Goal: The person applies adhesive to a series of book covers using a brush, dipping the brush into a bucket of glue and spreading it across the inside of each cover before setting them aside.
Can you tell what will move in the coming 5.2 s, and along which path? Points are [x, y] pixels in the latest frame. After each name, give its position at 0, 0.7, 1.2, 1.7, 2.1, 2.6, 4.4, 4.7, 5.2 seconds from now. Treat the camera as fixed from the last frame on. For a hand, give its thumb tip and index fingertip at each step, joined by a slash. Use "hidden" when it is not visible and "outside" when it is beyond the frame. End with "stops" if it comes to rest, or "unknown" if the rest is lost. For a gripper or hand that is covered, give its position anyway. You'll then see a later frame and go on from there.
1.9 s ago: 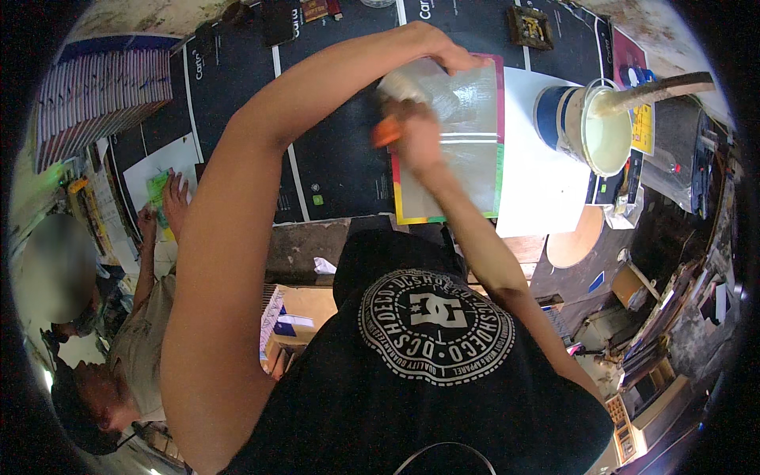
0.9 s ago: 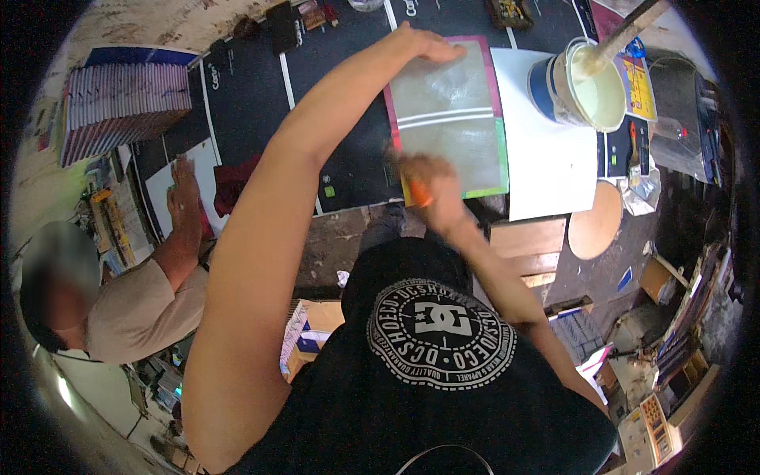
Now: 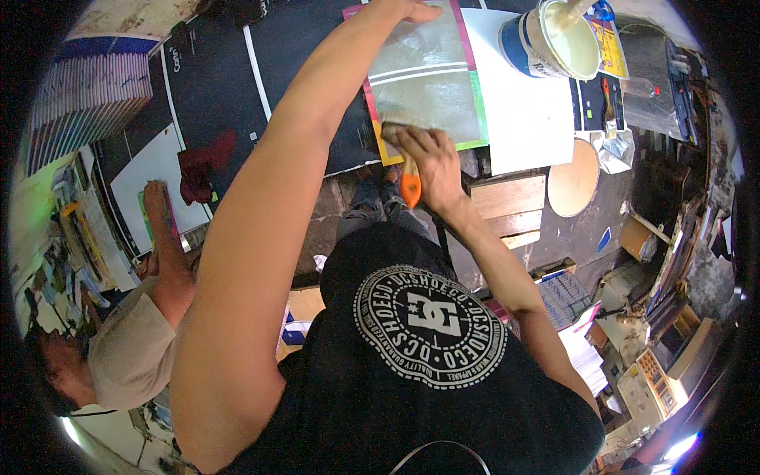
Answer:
wide glue brush with orange-tipped handle: [405, 156] [407, 113] [432, 119] [469, 164] [466, 132] [496, 173] outside outside [368, 15]
left hand: [439, 10]/[416, 21] [437, 11]/[412, 16] [436, 18]/[416, 12] [459, 29]/[440, 13] [448, 16]/[420, 1] [439, 22]/[413, 11] [410, 150]/[376, 111] stops
right hand: [409, 157]/[401, 136] [414, 117]/[400, 91] [437, 131]/[422, 114] [463, 158]/[455, 148] [463, 131]/[457, 122] [502, 176]/[494, 171] outside outside [371, 18]/[368, 10]

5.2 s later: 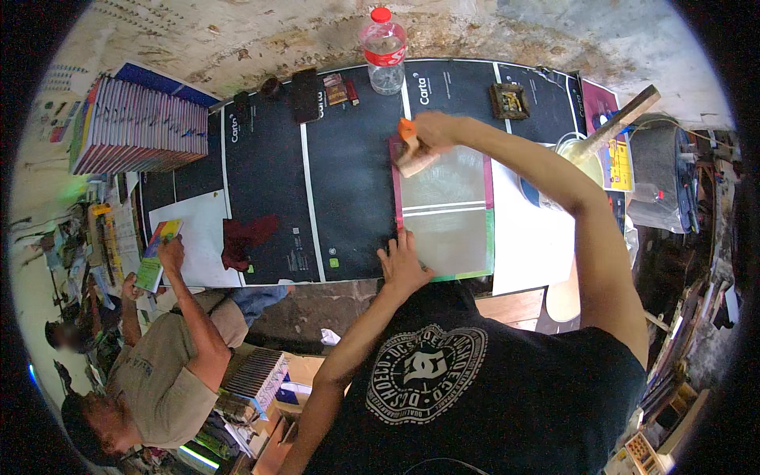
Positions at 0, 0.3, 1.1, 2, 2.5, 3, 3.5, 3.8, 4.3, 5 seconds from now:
wide glue brush with orange-tipped handle: [412, 147] [421, 96] [526, 250] [549, 353] [434, 195] [510, 160] [427, 152] [402, 139] [437, 157] [417, 242]
book cover with grey inside and multicolored border: [444, 208] [444, 208] [444, 208] [429, 196] [425, 209] stops
left hand: [429, 272]/[407, 232] [421, 256]/[400, 223] [413, 231]/[399, 189] [386, 195]/[379, 191] [430, 278]/[416, 242] [428, 278]/[416, 246] [434, 279]/[418, 248] [436, 280]/[419, 248] [422, 254]/[406, 227] [429, 152]/[414, 149]
right hand: [414, 151]/[413, 140] [416, 115]/[424, 104] [516, 241]/[517, 245] [554, 346]/[557, 344] [420, 197]/[430, 192] [488, 161]/[496, 161] [431, 153]/[425, 143] [405, 142]/[399, 127] [417, 165]/[421, 156] [413, 249]/[419, 242]

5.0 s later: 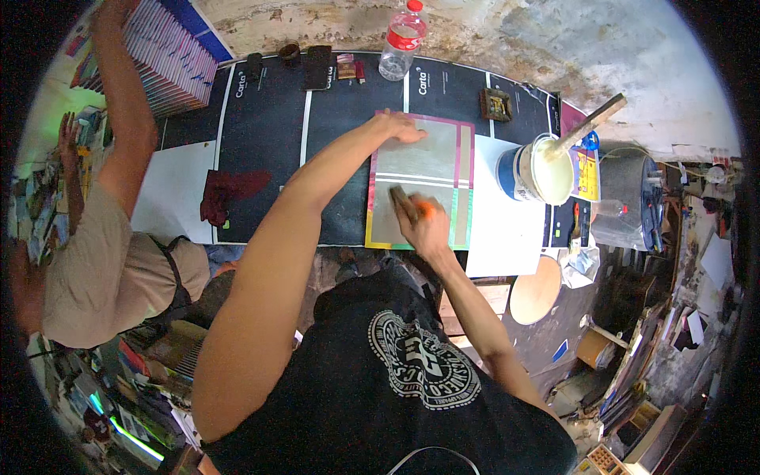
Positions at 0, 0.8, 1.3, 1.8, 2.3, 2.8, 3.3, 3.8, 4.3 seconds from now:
wide glue brush with orange-tipped handle: [408, 205] [540, 283] [525, 302] [539, 279] [524, 284] [466, 379] [465, 388] [488, 365] [567, 327]
book cover with grey inside and multicolored border: [414, 180] [414, 177] [331, 163] [191, 161] stops
left hand: [426, 134]/[411, 132] [380, 163]/[380, 167] [295, 156]/[297, 153] [229, 190]/[215, 188] [338, 184]/[324, 175] [376, 253]/[366, 244] [406, 232]/[385, 217] [383, 236]/[375, 229] [294, 226]/[291, 231]
right hand: [404, 211]/[410, 205] [539, 279]/[539, 279] [530, 300]/[531, 297] [543, 278]/[543, 277] [521, 282]/[527, 279] [468, 348]/[465, 347] [474, 376]/[469, 374] [496, 363]/[490, 359] [564, 340]/[569, 326]

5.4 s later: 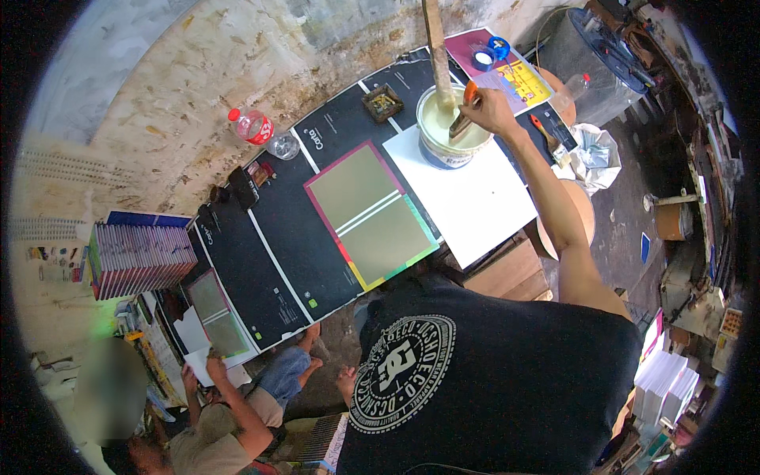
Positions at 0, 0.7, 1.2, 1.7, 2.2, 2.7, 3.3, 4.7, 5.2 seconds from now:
wide glue brush with orange-tipped handle: [463, 114] [460, 97] [447, 89] [343, 174] [398, 213] [525, 141] [497, 145] [398, 210] [383, 185]
left hand: [302, 343]/[302, 341] [322, 337]/[319, 335] [341, 289]/[327, 282] [380, 278]/[349, 243] [382, 283]/[351, 246] stops
right hand: [462, 110]/[470, 103] [445, 85]/[461, 86] [422, 91]/[429, 78] [335, 172]/[338, 156] [386, 213]/[399, 210] [527, 135]/[529, 131] [494, 145]/[498, 136] [388, 213]/[400, 211] [377, 185]/[386, 182]

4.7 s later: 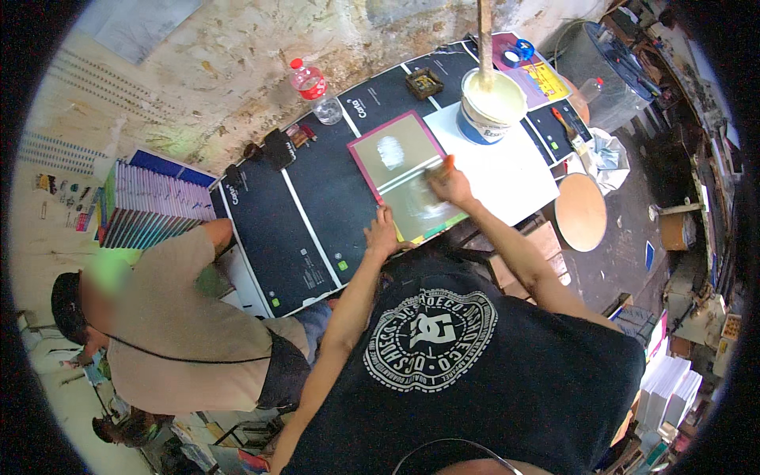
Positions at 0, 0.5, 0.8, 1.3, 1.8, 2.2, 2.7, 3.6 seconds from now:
wide glue brush with orange-tipped handle: [437, 176] [423, 153] [398, 163] [413, 181] [427, 196] [486, 177] [419, 159] [382, 135]
right hand: [428, 177]/[438, 178] [417, 152]/[425, 152] [402, 167]/[410, 166] [413, 177]/[423, 184] [428, 195]/[435, 200] [477, 182]/[483, 185] [421, 161]/[428, 161] [384, 137]/[385, 129]

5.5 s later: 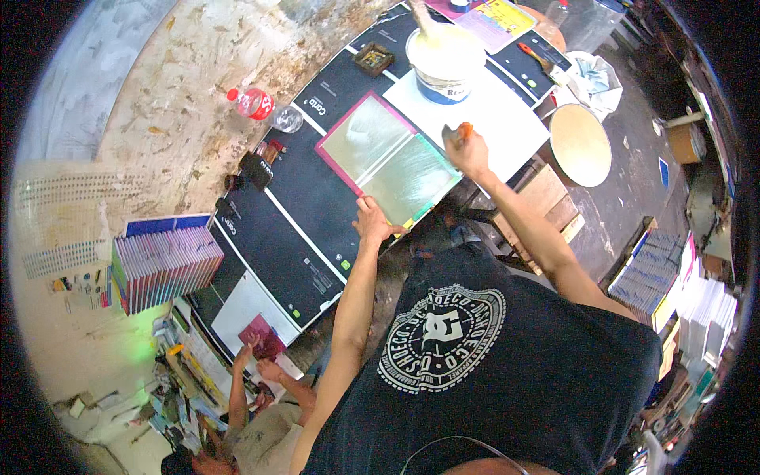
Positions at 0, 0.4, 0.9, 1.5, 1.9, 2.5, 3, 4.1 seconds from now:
wide glue brush with orange-tipped handle: [456, 137] [545, 182] [616, 300] [451, 164] [447, 160] [368, 81] [334, 96] [308, 117]
left hand: [405, 232]/[368, 198] [400, 212]/[375, 194] [432, 128]/[409, 126] [416, 215]/[392, 198] [416, 210]/[394, 195] [420, 218]/[400, 205] [422, 219]/[398, 204] [426, 215]/[400, 200]
right hand: [441, 140]/[450, 141] [540, 182]/[548, 184] [621, 288]/[620, 282] [445, 162]/[452, 159] [442, 159]/[451, 154] [356, 98]/[357, 90] [345, 106]/[340, 104] [323, 124]/[314, 120]

